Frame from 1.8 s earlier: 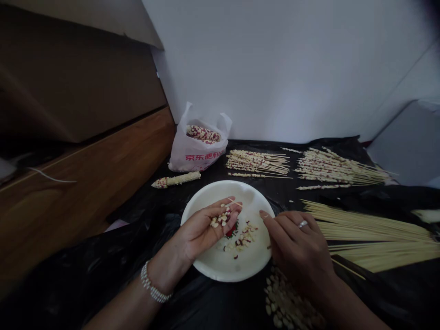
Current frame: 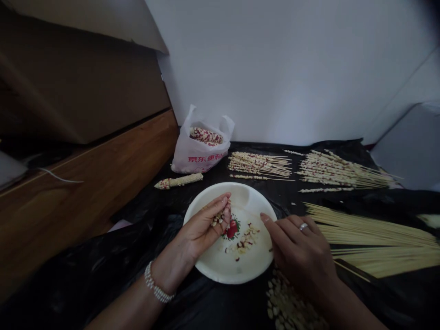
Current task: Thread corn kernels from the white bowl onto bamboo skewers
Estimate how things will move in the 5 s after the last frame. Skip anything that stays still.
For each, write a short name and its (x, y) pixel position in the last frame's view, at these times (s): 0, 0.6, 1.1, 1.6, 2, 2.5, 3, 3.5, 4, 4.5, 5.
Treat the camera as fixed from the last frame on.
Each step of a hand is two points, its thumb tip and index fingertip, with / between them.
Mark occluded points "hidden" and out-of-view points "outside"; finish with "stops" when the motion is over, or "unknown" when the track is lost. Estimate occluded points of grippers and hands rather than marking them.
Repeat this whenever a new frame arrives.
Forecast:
handful of corn kernels: (219, 220) (220, 219) (220, 219) (220, 221) (222, 223) (235, 230) (221, 209) stops
left hand: (228, 203)/(229, 194) (229, 204)/(229, 196) (229, 205)/(228, 196) (231, 205)/(231, 198) (233, 205)/(233, 200) (248, 213)/(247, 208) (225, 198)/(230, 186) (226, 198)/(229, 191) (230, 197)/(233, 190) stops
right hand: (272, 231)/(263, 217) (273, 231)/(265, 216) (273, 232)/(264, 215) (272, 234)/(264, 218) (272, 236)/(262, 219) (265, 230)/(258, 214) (268, 231)/(261, 213) (271, 233)/(263, 208) stops

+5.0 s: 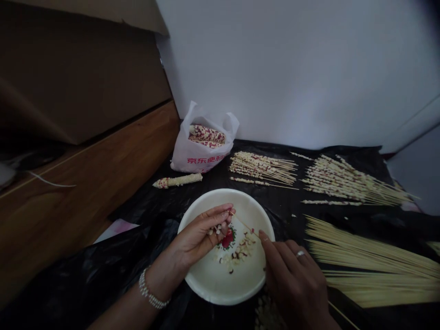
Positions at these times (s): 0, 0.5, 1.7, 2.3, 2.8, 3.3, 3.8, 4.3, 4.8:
handful of corn kernels: (217, 229) (217, 228) (219, 230) (218, 229) (218, 229) (218, 230) (220, 231) (226, 238) (223, 226)
left hand: (230, 216)/(230, 206) (228, 216)/(228, 205) (232, 214)/(231, 207) (230, 214)/(228, 208) (231, 215)/(227, 208) (230, 215)/(229, 208) (233, 215)/(233, 211) (243, 225)/(243, 222) (230, 212)/(238, 208)

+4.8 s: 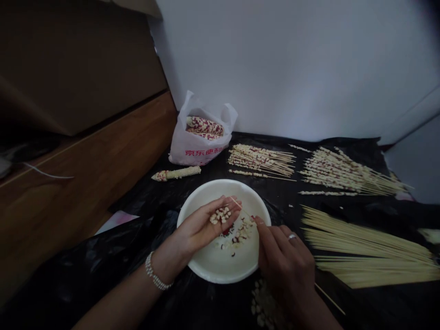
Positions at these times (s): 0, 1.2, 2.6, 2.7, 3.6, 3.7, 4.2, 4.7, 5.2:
handful of corn kernels: (221, 215) (217, 215) (215, 218) (215, 217) (217, 220) (217, 220) (223, 231) (219, 218) (218, 217)
left hand: (228, 202)/(235, 198) (225, 203)/(228, 194) (225, 203)/(225, 194) (226, 203)/(225, 194) (230, 206)/(230, 201) (231, 206)/(231, 202) (239, 216)/(243, 213) (228, 211)/(234, 198) (227, 205)/(232, 197)

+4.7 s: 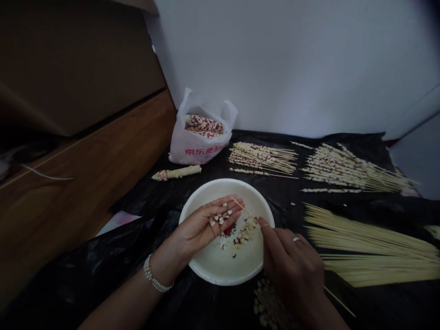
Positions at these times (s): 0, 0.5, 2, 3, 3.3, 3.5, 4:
handful of corn kernels: (220, 217) (219, 216) (217, 218) (217, 219) (221, 227) (220, 219) (218, 217)
left hand: (229, 211)/(235, 197) (228, 204)/(233, 196) (227, 203)/(229, 196) (228, 203)/(230, 198) (236, 211)/(237, 206) (230, 207)/(236, 199) (229, 208)/(233, 195)

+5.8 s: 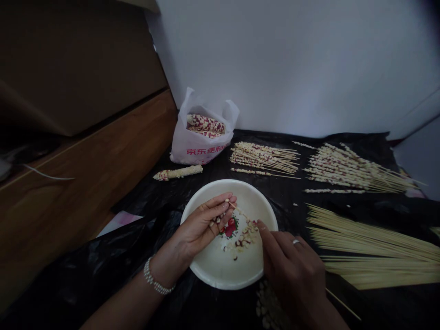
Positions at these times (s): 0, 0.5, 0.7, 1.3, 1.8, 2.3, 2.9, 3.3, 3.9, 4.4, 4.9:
left hand: (230, 206)/(230, 194) (230, 204)/(232, 196) (229, 204)/(230, 195) (229, 204)/(229, 194) (231, 204)/(234, 196) (233, 207)/(235, 203) (229, 220)/(235, 197) (230, 211)/(235, 196) (230, 212)/(235, 194) (230, 205)/(236, 197) (230, 205)/(230, 197)

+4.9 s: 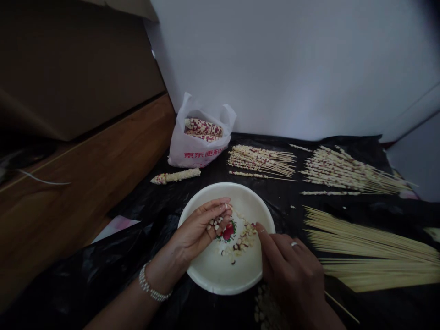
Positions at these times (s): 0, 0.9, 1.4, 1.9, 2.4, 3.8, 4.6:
left hand: (227, 209)/(228, 200) (225, 207)/(225, 201) (225, 208)/(223, 202) (227, 209)/(226, 205) (224, 205)/(226, 197) (230, 211)/(233, 207) (217, 201)/(217, 194)
right hand: (266, 243)/(256, 224) (264, 244)/(256, 224) (263, 245)/(256, 226) (263, 245)/(257, 226) (265, 246)/(257, 227) (263, 250)/(255, 230) (264, 244)/(266, 223)

